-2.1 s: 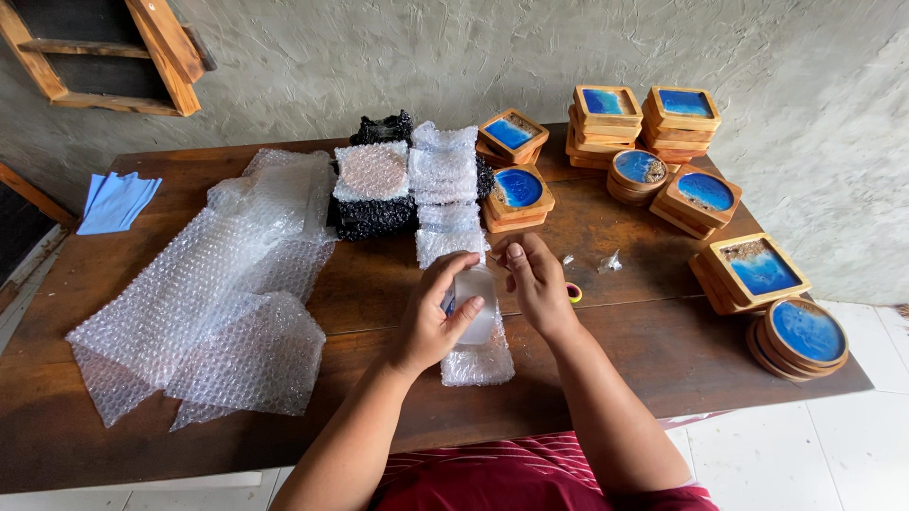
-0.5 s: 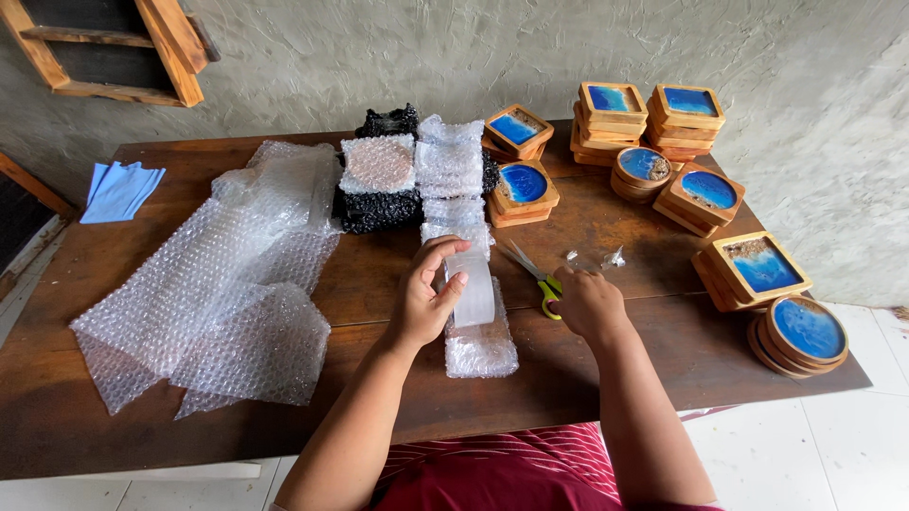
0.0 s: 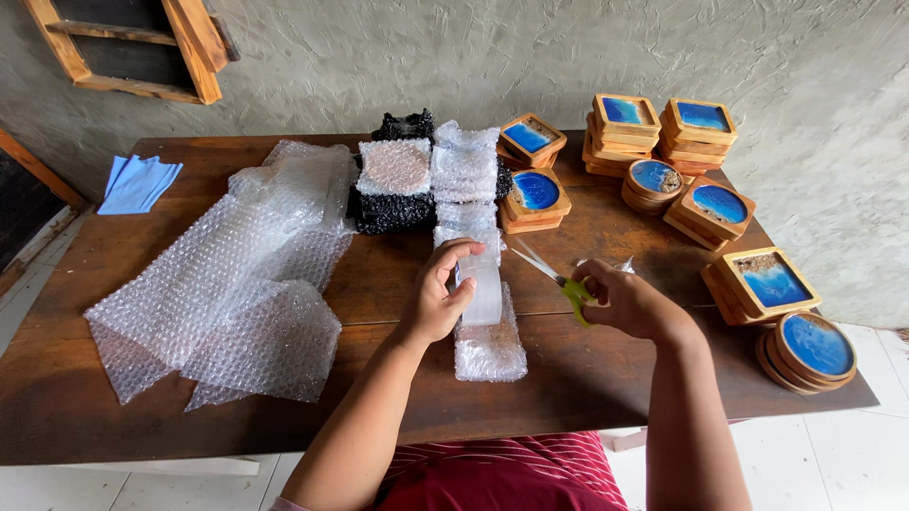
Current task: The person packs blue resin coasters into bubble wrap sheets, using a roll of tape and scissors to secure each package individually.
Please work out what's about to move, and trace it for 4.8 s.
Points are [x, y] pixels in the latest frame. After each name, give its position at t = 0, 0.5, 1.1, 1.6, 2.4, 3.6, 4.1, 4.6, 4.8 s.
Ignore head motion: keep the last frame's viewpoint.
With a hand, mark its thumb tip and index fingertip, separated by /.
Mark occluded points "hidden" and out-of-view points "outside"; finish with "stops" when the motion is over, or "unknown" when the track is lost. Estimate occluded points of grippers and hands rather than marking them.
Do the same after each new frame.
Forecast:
green-handled scissors: [562, 282] [543, 280] [539, 267] [543, 264] [540, 265] [573, 291] [578, 298] stops
left hand: [475, 279]/[481, 248] [473, 283]/[483, 252] [476, 283]/[485, 252] [475, 283]/[485, 252] [477, 286]/[486, 252] [475, 284]/[476, 235] [475, 286]/[476, 235] [476, 286]/[473, 231] [477, 285]/[470, 230]
right hand: [583, 311]/[577, 283] [566, 310]/[562, 282] [556, 297]/[544, 262] [561, 293]/[541, 257] [552, 301]/[532, 260] [578, 313]/[585, 303] [550, 290]/[561, 290] [486, 264]/[487, 261] [487, 264]/[492, 267]

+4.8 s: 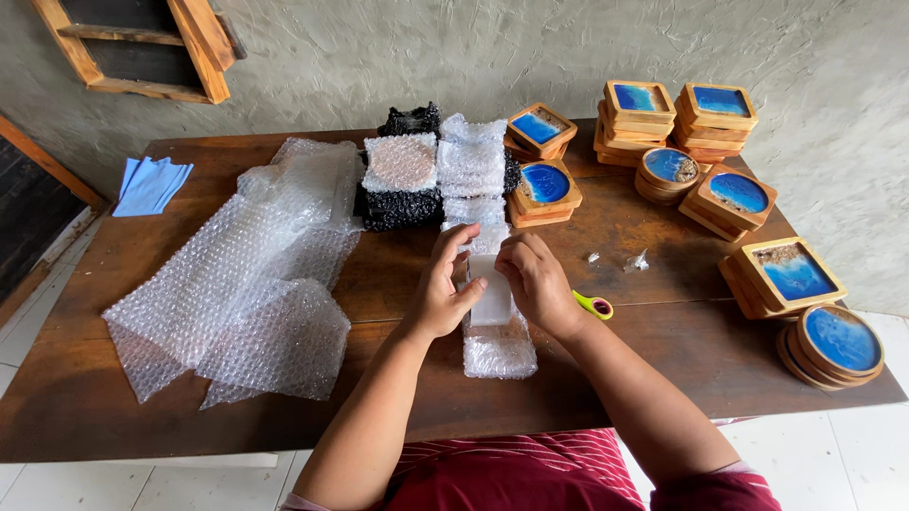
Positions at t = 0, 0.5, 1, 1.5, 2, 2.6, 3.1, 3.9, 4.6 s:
roll of clear tape: [487, 290] [486, 290] [487, 290] [485, 211] [476, 214] stops
left hand: [485, 283]/[477, 227] [481, 279]/[470, 225] [478, 277]/[465, 223] [441, 263]/[390, 206] [452, 269]/[416, 213] [466, 269]/[454, 220] [480, 313]/[456, 312] [482, 316]/[477, 297] [490, 323]/[491, 303]
right hand: [495, 262]/[500, 264] [502, 262]/[496, 256] [507, 266]/[512, 243] [493, 245]/[490, 194] [485, 240]/[482, 212] [513, 259]/[514, 261] [512, 320]/[524, 259] [505, 314]/[529, 261] [522, 321]/[513, 257]

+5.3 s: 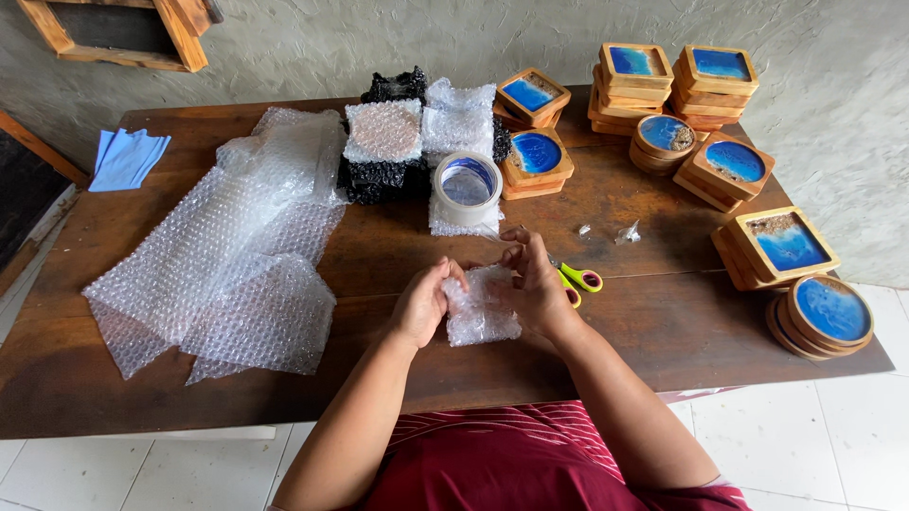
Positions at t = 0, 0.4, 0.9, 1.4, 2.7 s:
coaster in clear bubble wrap: [481, 304] [482, 302] [488, 280] [494, 275] [488, 250]
left hand: [452, 267]/[470, 279] [475, 292]/[470, 274] [496, 283]/[481, 268] [494, 287]/[473, 274] [479, 247]/[467, 244]
right hand: [491, 287]/[505, 239] [495, 279]/[512, 231] [514, 285]/[508, 282] [508, 283]/[504, 285] [492, 258]/[498, 259]

